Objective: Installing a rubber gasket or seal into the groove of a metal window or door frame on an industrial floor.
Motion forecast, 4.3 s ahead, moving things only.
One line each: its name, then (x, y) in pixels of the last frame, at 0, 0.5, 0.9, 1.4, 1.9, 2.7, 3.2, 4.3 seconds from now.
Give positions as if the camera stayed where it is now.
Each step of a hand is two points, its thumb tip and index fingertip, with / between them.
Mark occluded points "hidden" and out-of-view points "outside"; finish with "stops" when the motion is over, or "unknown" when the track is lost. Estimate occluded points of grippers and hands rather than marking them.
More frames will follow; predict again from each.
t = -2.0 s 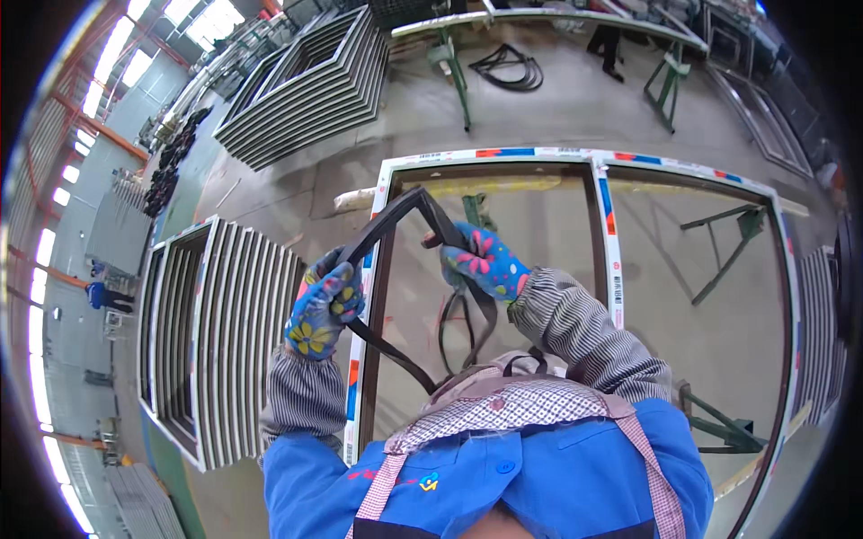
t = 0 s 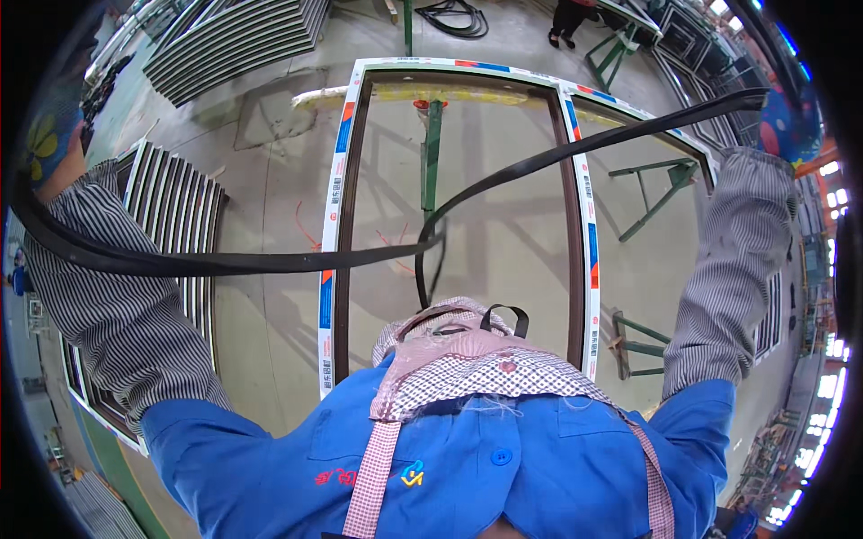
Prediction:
black rubber gasket loop: (429, 240) (446, 280) (507, 256) (516, 203) (413, 128) (407, 80) (388, 87) (402, 96)

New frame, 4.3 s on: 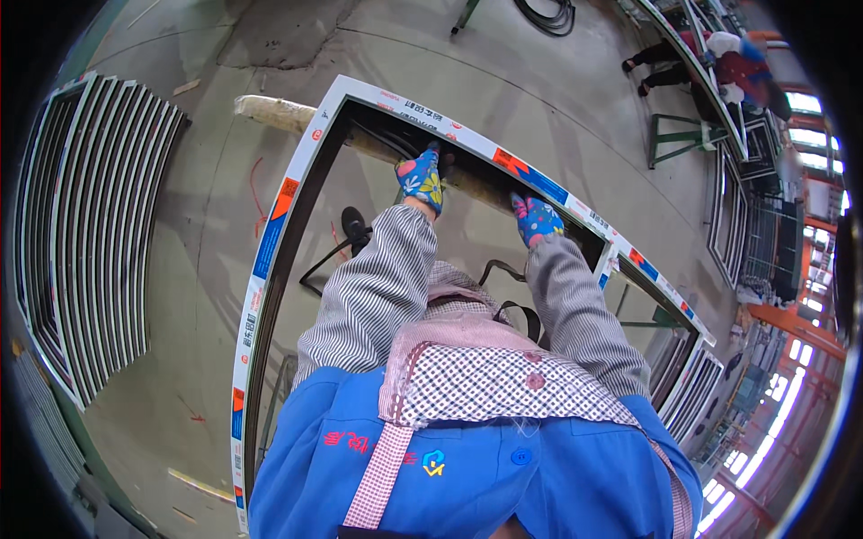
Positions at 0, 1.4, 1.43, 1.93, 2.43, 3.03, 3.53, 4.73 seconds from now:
black rubber gasket loop: (398, 137) (396, 141) (395, 141) (396, 143) (384, 136) (367, 121) (366, 126) (360, 122)
left hand: (437, 143)/(433, 140) (438, 145)/(430, 145) (439, 146)/(431, 146) (435, 145)/(428, 143) (423, 142)/(426, 151) (344, 144)/(355, 147) (356, 134)/(374, 146) (350, 137)/(357, 135)
right hand: (513, 197)/(525, 200) (468, 180)/(479, 125) (469, 180)/(479, 125) (465, 169)/(478, 130) (454, 154)/(460, 123) (419, 134)/(425, 108) (396, 122)/(403, 99) (369, 111)/(377, 93)

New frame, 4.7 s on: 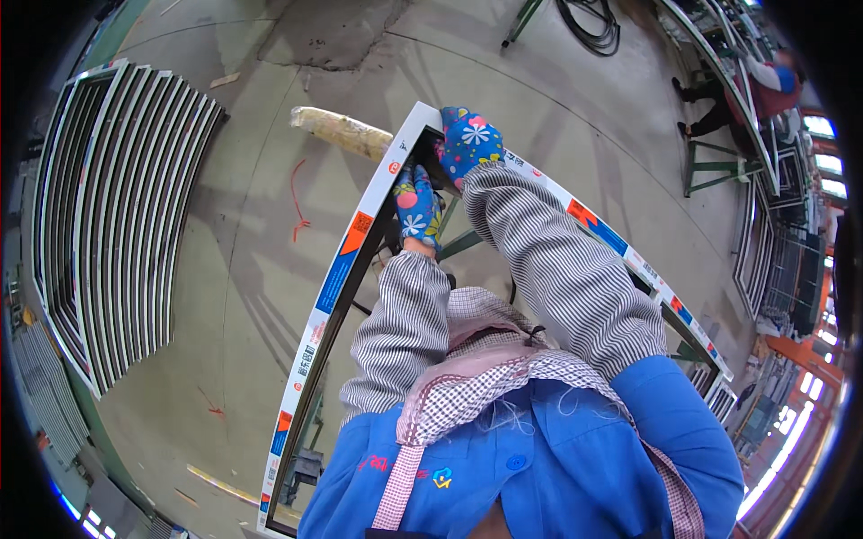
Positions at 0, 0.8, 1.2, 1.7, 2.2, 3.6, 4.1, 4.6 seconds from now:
black rubber gasket loop: (429, 151) (441, 213) (391, 229) (345, 293) (341, 306) (340, 286) (361, 247) (385, 209)
left hand: (418, 166)/(423, 164) (413, 160)/(420, 163) (366, 352)/(375, 343) (341, 356)/(327, 354) (331, 354)/(319, 352) (323, 306)/(301, 283) (354, 261)/(328, 235) (375, 215)/(359, 197)
right hand: (440, 141)/(448, 122) (434, 268)/(430, 259) (383, 256)/(366, 285) (358, 271)/(359, 265) (351, 267)/(349, 260) (330, 268)/(318, 261) (360, 227)/(344, 219) (388, 188)/(370, 177)

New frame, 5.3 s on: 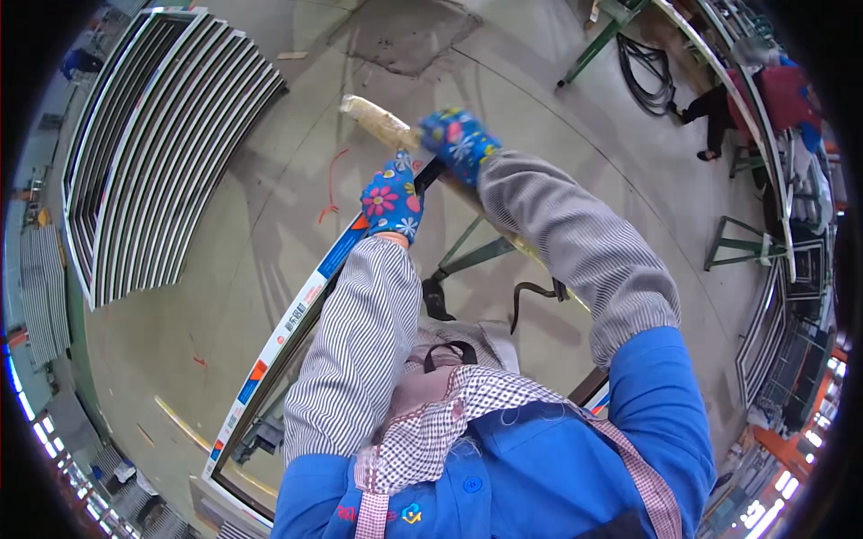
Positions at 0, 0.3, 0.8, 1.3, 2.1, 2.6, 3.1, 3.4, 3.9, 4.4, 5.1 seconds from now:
black rubber gasket loop: (429, 175) (440, 163) (452, 150) (442, 155) (329, 352) (331, 438) (257, 498) (270, 482) (219, 535) (213, 471) (216, 466)
left hand: (414, 178)/(406, 164) (427, 164)/(416, 151) (438, 157)/(419, 134) (433, 173)/(418, 159) (320, 415)/(316, 403) (298, 453)/(296, 449) (331, 452)/(316, 459) (315, 466)/(314, 462) outside (235, 484)/(237, 477) (241, 479)/(240, 473)
right hand: (438, 154)/(428, 139) (443, 142)/(437, 131) (460, 156)/(472, 135) (456, 146)/(470, 125) (386, 198)/(379, 172) (266, 424)/(277, 416) (244, 496)/(253, 491) (230, 526)/(240, 513) (235, 478)/(223, 486) (237, 446)/(229, 444) (239, 438)/(230, 436)

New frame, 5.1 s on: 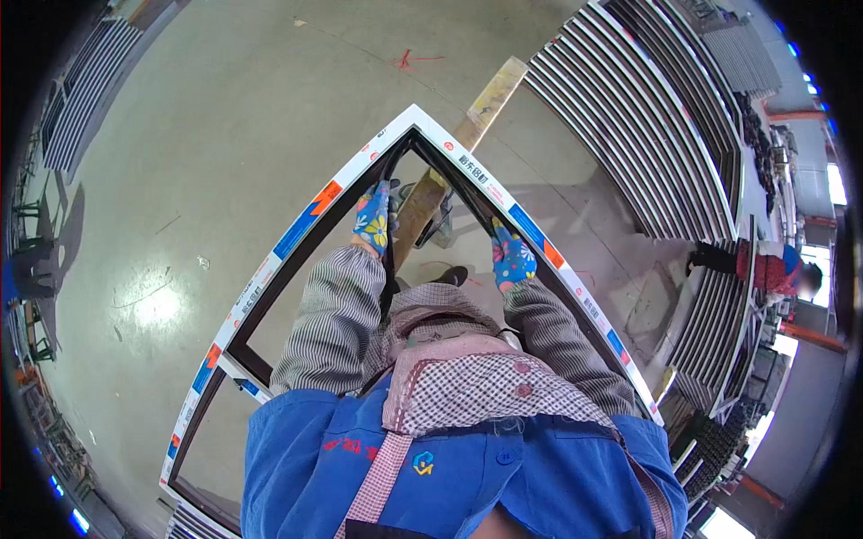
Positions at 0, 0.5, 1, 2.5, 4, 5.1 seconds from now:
black rubber gasket loop: (413, 137) (431, 165) (436, 168) (412, 150) (383, 209) (296, 262)
left hand: (385, 185)/(395, 186) (461, 184)/(462, 191) (462, 183)/(463, 187) (397, 172)/(405, 178) (380, 208)/(375, 185) (285, 311)/(268, 305)
right hand: (501, 243)/(499, 222) (499, 236)/(502, 215) (486, 223)/(508, 181) (441, 157)/(455, 139) (389, 225)/(377, 235) (326, 222)/(325, 220)

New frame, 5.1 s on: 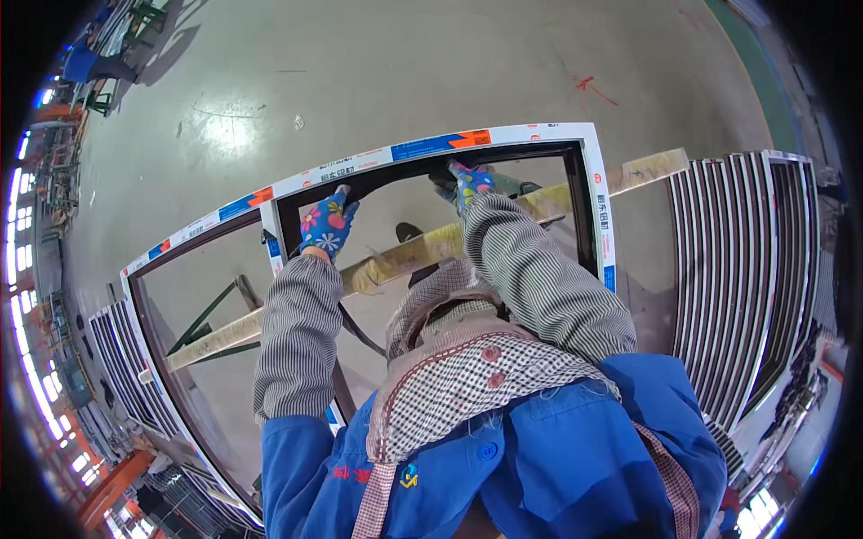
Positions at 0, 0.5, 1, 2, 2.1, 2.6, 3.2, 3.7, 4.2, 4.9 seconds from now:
black rubber gasket loop: (398, 172) (396, 174) (434, 165) (406, 173) (411, 170) (431, 169) (372, 195) (315, 239) (296, 199) (298, 202)
left hand: (356, 206)/(344, 190) (376, 196)/(360, 166) (418, 168)/(419, 133) (508, 148)/(506, 131) (513, 141)/(512, 129) (538, 146)/(540, 128) (550, 159)/(553, 139) (372, 312)/(369, 308) (325, 245)/(321, 236) (324, 241)/(337, 244)
right hand: (450, 160)/(449, 158) (455, 161)/(453, 157) (464, 183)/(471, 162) (526, 144)/(524, 130) (530, 145)/(528, 129) (564, 151)/(566, 117) (565, 189)/(583, 152) (365, 204)/(338, 189) (359, 201)/(337, 182) (306, 190)/(289, 162)

